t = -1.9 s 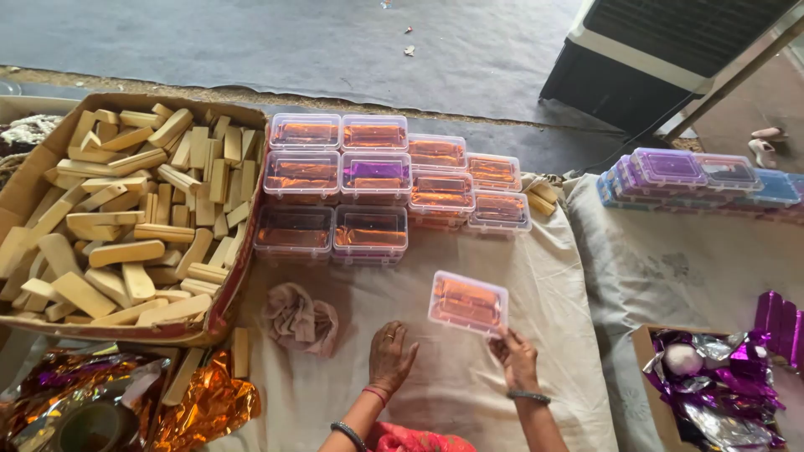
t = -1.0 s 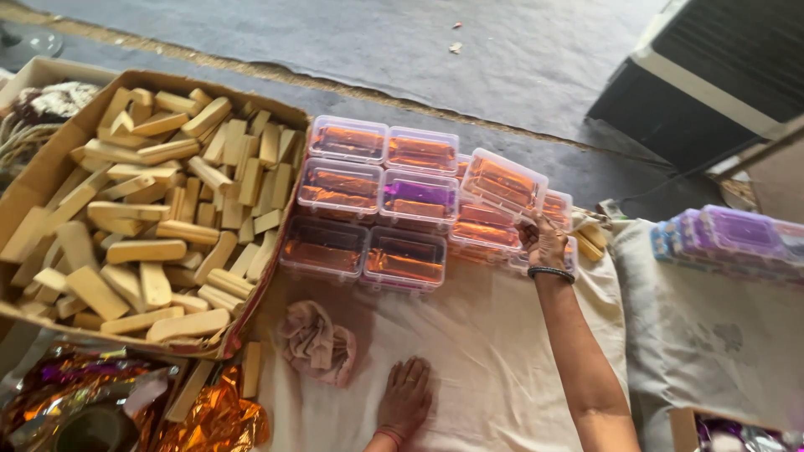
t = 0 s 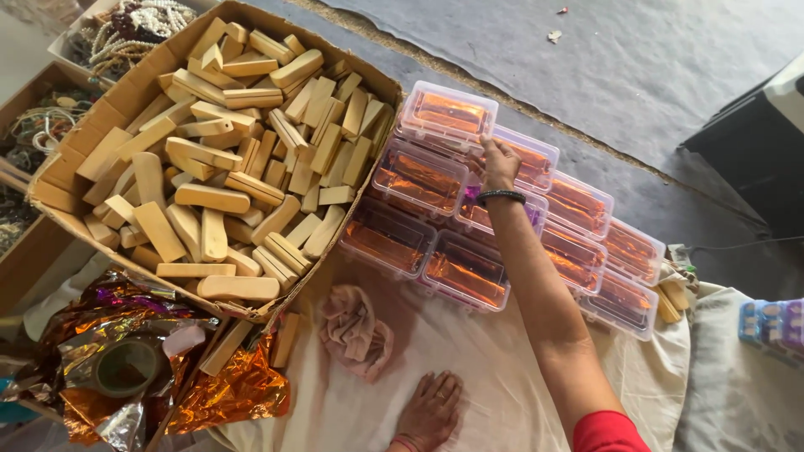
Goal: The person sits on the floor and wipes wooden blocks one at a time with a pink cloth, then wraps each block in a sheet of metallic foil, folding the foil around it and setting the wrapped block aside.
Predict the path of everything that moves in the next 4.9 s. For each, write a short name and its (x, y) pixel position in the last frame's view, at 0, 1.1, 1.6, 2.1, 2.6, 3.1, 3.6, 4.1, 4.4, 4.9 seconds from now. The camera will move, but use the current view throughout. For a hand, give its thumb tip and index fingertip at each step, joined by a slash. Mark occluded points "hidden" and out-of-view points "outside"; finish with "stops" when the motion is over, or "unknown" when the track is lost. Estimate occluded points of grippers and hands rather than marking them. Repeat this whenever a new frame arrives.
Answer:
clear plastic box with orange foil contents: (448, 114) (449, 134) stops
pink cloth: (356, 330) (356, 330) (356, 330) (356, 330) (357, 333) (376, 336) (418, 429) (421, 434) (427, 426) (455, 434)
left hand: (457, 412)/(458, 384) (456, 409)/(460, 381) (451, 417)/(453, 389) (411, 430)/(401, 407) (370, 335)/(350, 319) (365, 325)/(365, 318) (406, 409)/(421, 394) (403, 383)/(404, 373) (419, 387)/(424, 374) (448, 382)/(452, 372)
right hand: (484, 135)/(483, 139) (510, 373)/(507, 368) outside outside outside outside (445, 419)/(446, 393) (454, 448)/(455, 423) outside/(482, 419) outside/(445, 439)

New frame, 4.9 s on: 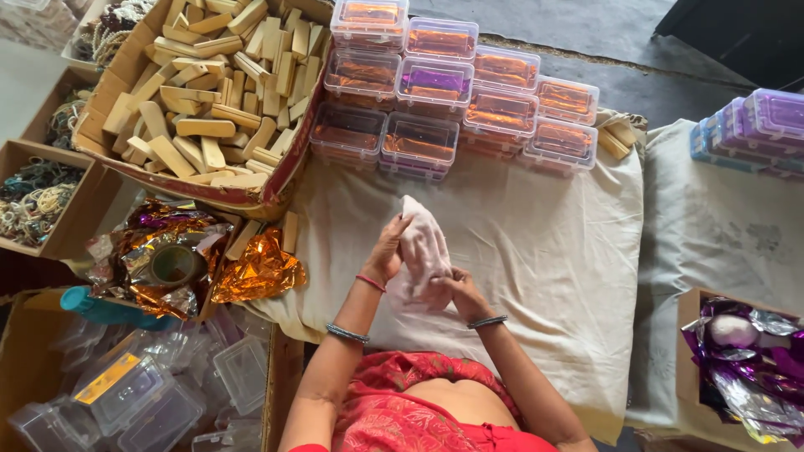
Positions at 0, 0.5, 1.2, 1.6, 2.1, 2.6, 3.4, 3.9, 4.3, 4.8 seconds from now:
pink cloth: (423, 255) (442, 270) (432, 259) (421, 232) (426, 251) (460, 278) (461, 262) (458, 261) (460, 266) (468, 276)
left hand: (410, 218)/(414, 214) (442, 267)/(429, 230) (428, 237)/(427, 228) (436, 226)/(437, 214) (407, 205)/(393, 197) (400, 229)/(378, 221) (434, 251)/(431, 219) (424, 249)/(430, 235) (451, 267)/(457, 235) (412, 230)/(416, 229)
right hand: (434, 282)/(428, 276) (460, 270)/(450, 247) (458, 285)/(448, 267) (448, 272)/(453, 257) (464, 266)/(454, 262) (519, 290)/(518, 292) (505, 281)/(503, 277) (506, 284)/(504, 276) (519, 269)/(516, 266) (518, 268)/(526, 261)

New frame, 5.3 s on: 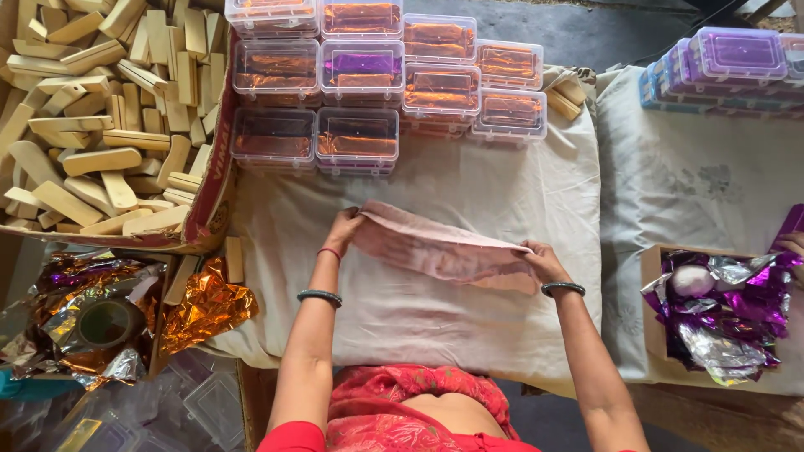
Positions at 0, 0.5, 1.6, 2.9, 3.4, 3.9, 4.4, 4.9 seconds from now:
pink cloth: (441, 251) (437, 254) (440, 274) (432, 264) (475, 271) stops
left hand: (365, 215)/(371, 214) (345, 235)/(346, 222) (351, 245)/(350, 242) (347, 248)/(338, 222) (448, 261)/(456, 228) (438, 268)/(438, 246) (453, 286)/(455, 259) (449, 263)/(436, 242)
right hand: (516, 252)/(511, 252) (523, 258)/(529, 253) (537, 277)/(531, 274) (425, 284)/(425, 260) (432, 276)/(444, 245) (508, 270)/(513, 263) (455, 292)/(462, 268) (483, 279)/(498, 255)

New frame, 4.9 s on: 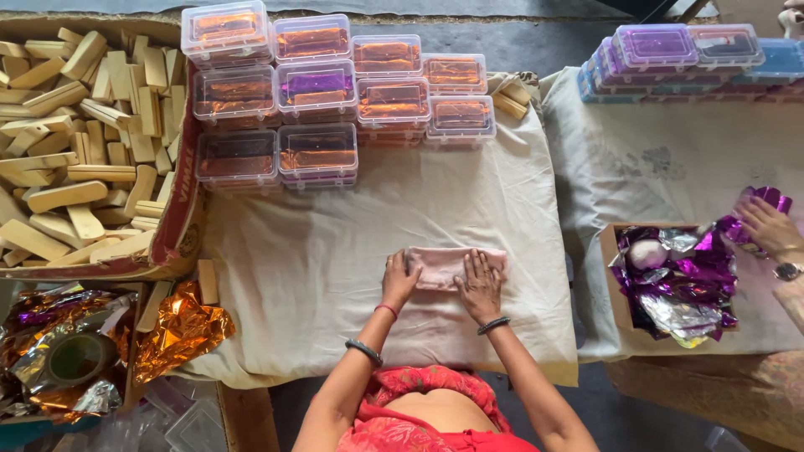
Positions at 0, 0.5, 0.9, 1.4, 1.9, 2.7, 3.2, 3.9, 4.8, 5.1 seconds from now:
pink cloth: (450, 267) (482, 260) (492, 265) (484, 265) (483, 266) (495, 256) (496, 258) (505, 269) (461, 233) (460, 236)
left hand: (421, 265)/(406, 247) (471, 256)/(465, 250) (486, 260)/(487, 254) (481, 280)/(477, 251) (469, 265)/(453, 248) (504, 280)/(508, 274) (508, 300)/(506, 276) (429, 326)/(426, 309) (91, 206)/(45, 195) (90, 206)/(72, 175)
right hand: (456, 277)/(467, 252) (475, 270)/(476, 265) (500, 262)/(499, 257) (503, 257)/(511, 243) (491, 267)/(487, 249) (500, 259)/(500, 250) (492, 270)/(489, 257) (479, 277)/(487, 250) (449, 239)/(456, 222) (449, 241)/(455, 225)

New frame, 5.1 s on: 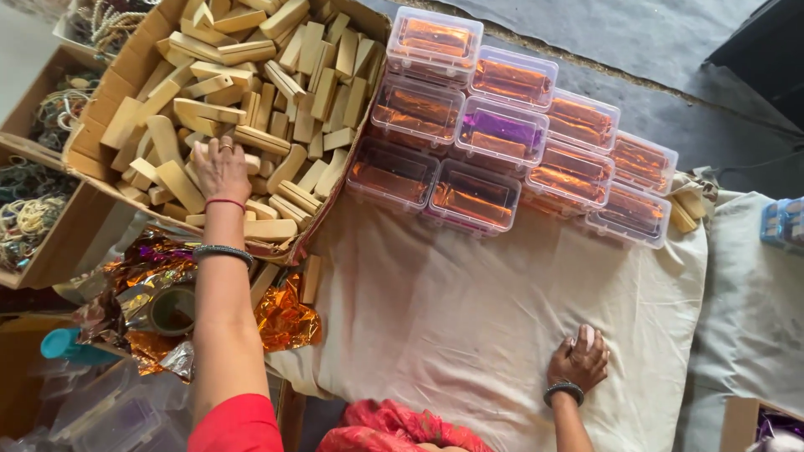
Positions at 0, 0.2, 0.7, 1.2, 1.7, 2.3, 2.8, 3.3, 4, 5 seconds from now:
pink cloth: (584, 339) (583, 338) (587, 339) (584, 339) (588, 342) (578, 345) (501, 351) (504, 337) (509, 303) (499, 344)
flat rounded wooden block: (230, 156) (233, 159) (268, 155) (238, 161) (511, 311) (490, 335) (494, 326) (489, 326) (493, 326) (492, 310)
small stack of wooden blocks: (263, 141) (263, 141) (263, 149) (247, 172) (526, 313) (564, 336) stops
left hand: (241, 173)/(237, 139) (230, 174)/(232, 157) (274, 169)/(270, 140) (259, 169)/(242, 155) (514, 323)/(509, 312) (501, 321)/(496, 319) (482, 323)/(503, 331) (483, 324)/(485, 320) (486, 318)/(495, 320) (481, 315)/(491, 318)
right hand: (569, 338)/(583, 325) (569, 339)/(583, 325) (568, 339)/(584, 324) (567, 341)/(583, 326) (574, 347)/(584, 328) (571, 357)/(575, 334) (498, 368)/(493, 348) (496, 351)/(493, 331) (519, 310)/(509, 291) (504, 356)/(494, 335)

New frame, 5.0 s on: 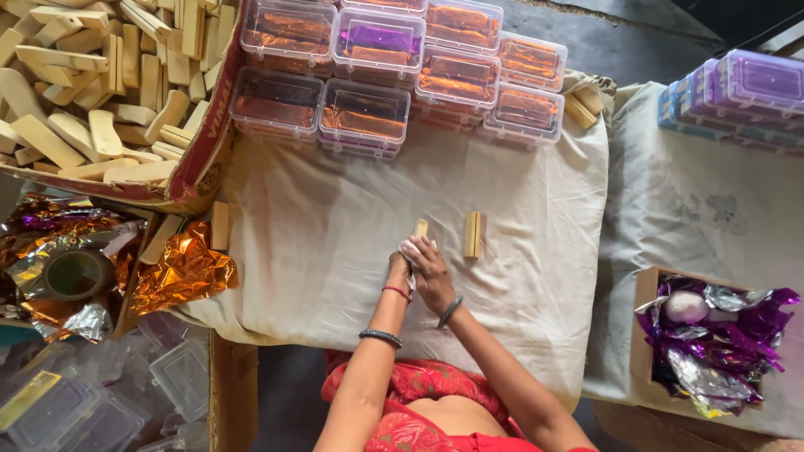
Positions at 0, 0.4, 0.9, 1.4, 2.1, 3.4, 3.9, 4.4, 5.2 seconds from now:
pink cloth: (410, 254) (414, 219) (400, 260) (406, 227) (394, 254) (393, 227) (383, 268) (378, 245) (395, 264)
flat rounded wooden block: (420, 235) (412, 235) (410, 238) (404, 248) (399, 241) (393, 245) stops
left hand: (409, 240)/(419, 243) (415, 235)/(421, 252) (398, 246)/(412, 244) (398, 241)/(410, 249) (392, 241)/(407, 249) (395, 243)/(399, 260) (383, 249)/(403, 244) (383, 246)/(397, 239) (378, 245)/(394, 241)
right hand: (416, 264)/(404, 245) (417, 219)/(406, 206) (410, 277)/(399, 255) (404, 234)/(401, 218) (403, 262)/(394, 240) (398, 224)/(392, 215) (395, 280)/(386, 258) (384, 252)/(377, 235) (397, 278)/(396, 254)

